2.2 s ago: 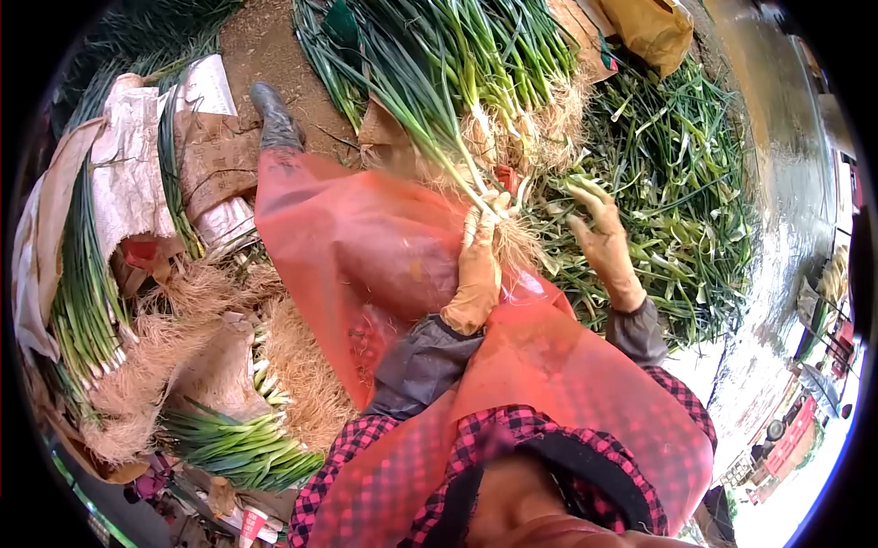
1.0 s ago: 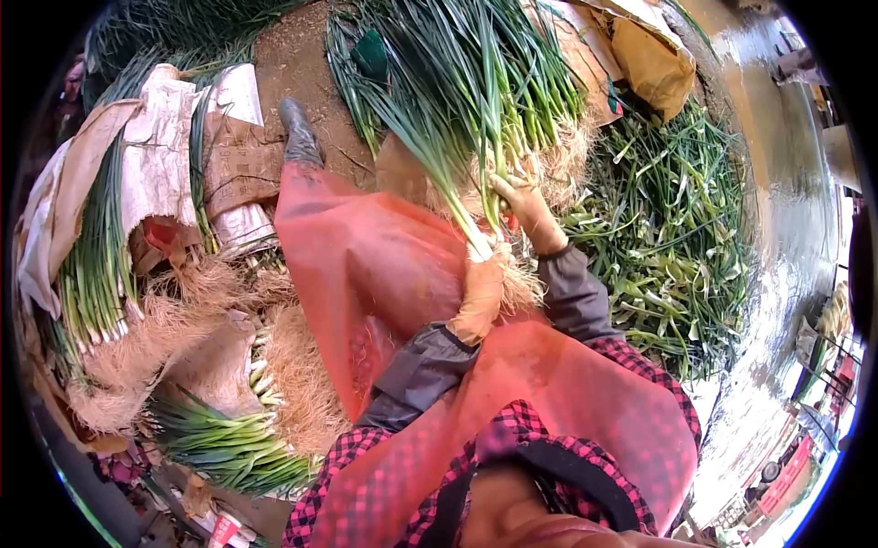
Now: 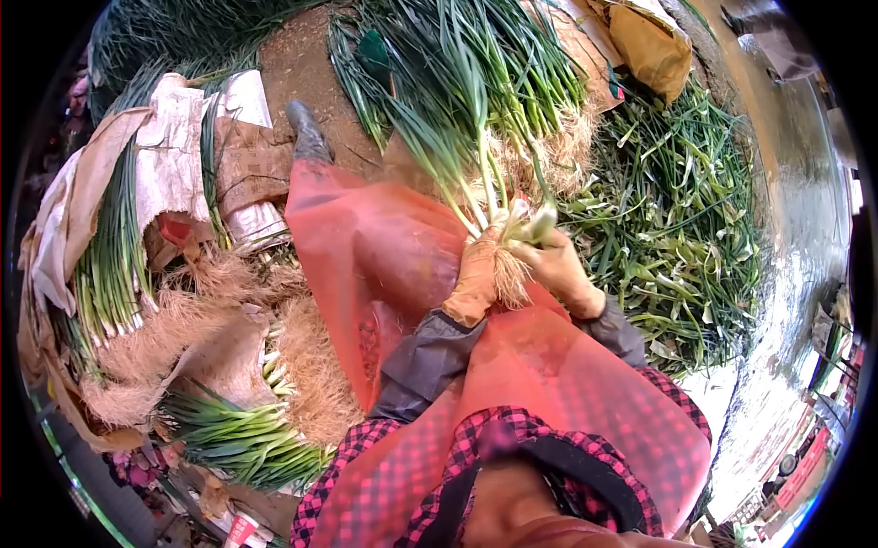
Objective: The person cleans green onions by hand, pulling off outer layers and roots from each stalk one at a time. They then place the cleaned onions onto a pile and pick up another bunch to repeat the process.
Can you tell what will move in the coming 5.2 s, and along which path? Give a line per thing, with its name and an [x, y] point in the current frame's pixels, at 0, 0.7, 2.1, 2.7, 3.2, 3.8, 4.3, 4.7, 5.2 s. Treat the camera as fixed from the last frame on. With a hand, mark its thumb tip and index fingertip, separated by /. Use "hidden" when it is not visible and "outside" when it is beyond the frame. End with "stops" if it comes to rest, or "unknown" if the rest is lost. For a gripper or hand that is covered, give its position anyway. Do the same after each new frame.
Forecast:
bunch of green onions: [460, 153] [445, 156] [434, 149] [426, 146] [452, 160] [460, 159] [458, 161] [449, 160] [445, 165]
pair of green onion stalks: hidden hidden hidden [511, 124] [540, 159] [538, 167] [545, 160] [513, 146] [512, 153]
left hand: [494, 217]/[505, 213] [519, 246]/[517, 241] [480, 221]/[487, 217] [500, 210]/[495, 200] [522, 242]/[516, 231] [531, 242]/[524, 231] [524, 246]/[536, 237] [514, 233]/[522, 226] [508, 232]/[521, 231]
right hand: [528, 237]/[525, 227] [498, 183]/[508, 182] [506, 220]/[511, 216] [537, 149]/[526, 148] [552, 236]/[549, 236] [576, 219]/[584, 202] [577, 221]/[575, 203] [512, 193]/[506, 196] [527, 211]/[515, 203]

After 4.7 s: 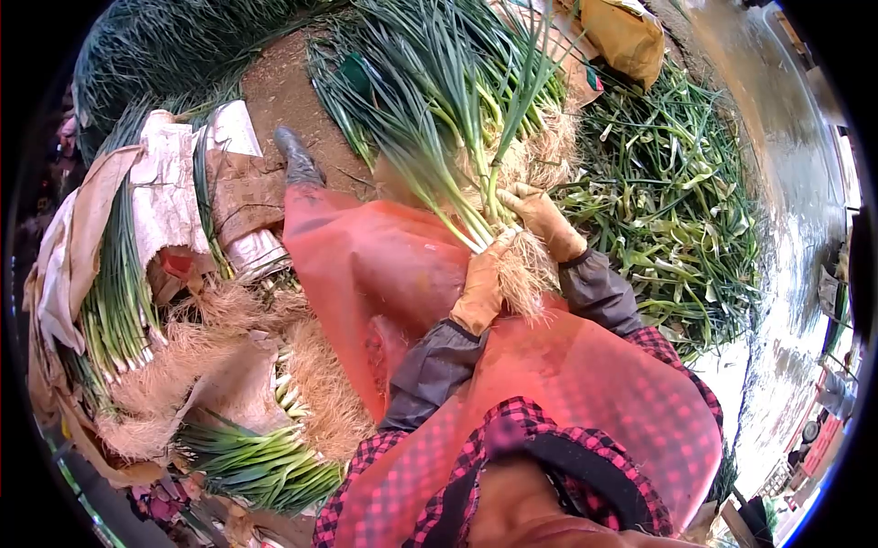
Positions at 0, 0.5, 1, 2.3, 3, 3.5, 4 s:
bunch of green onions: [436, 171] [432, 177] [448, 170] [456, 164] [398, 129] [435, 165] [429, 176]
green onion stalk: hidden hidden hidden hidden [479, 87] [476, 142] [477, 155]
left hand: [507, 235]/[514, 228] [501, 235]/[514, 233] [515, 240]/[509, 233] [482, 227]/[495, 235] [451, 204]/[454, 196] [502, 240]/[513, 232] [496, 239]/[489, 232]
right hand: [501, 197]/[496, 200] [516, 213]/[504, 206] [511, 205]/[505, 208] [533, 193]/[523, 192] [493, 116]/[502, 113] [494, 191]/[483, 177] [514, 221]/[507, 219]

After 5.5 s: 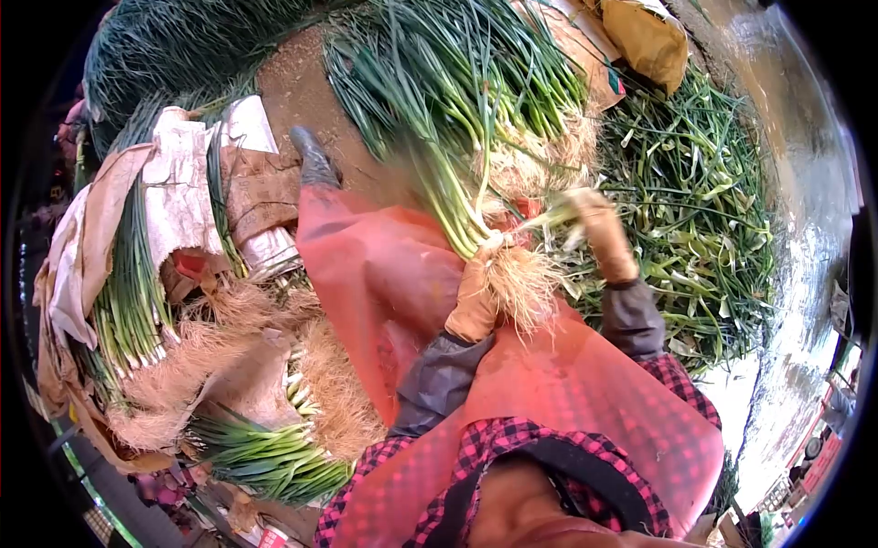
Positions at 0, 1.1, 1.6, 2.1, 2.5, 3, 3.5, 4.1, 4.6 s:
bunch of green onions: [439, 178] [447, 178] [351, 155] [440, 179] [454, 178] [445, 184] [454, 191] [451, 184] [448, 183]
green onion stalk: hidden hidden [459, 103] [482, 161] [489, 165] hidden hidden hidden hidden
left hand: [495, 243]/[510, 238] [520, 258]/[524, 257] [409, 199]/[417, 188] [505, 243]/[516, 231] [510, 252]/[520, 237] [505, 254]/[513, 239] [510, 254]/[519, 242] [499, 251]/[515, 242] [488, 242]/[503, 226]
right hand: [573, 195]/[561, 195] [471, 158]/[475, 155] [471, 125]/[481, 125] [517, 213]/[504, 200] [538, 206]/[528, 194] [506, 203]/[494, 199] [529, 220]/[527, 214] [523, 207]/[516, 192] [484, 176]/[470, 186]

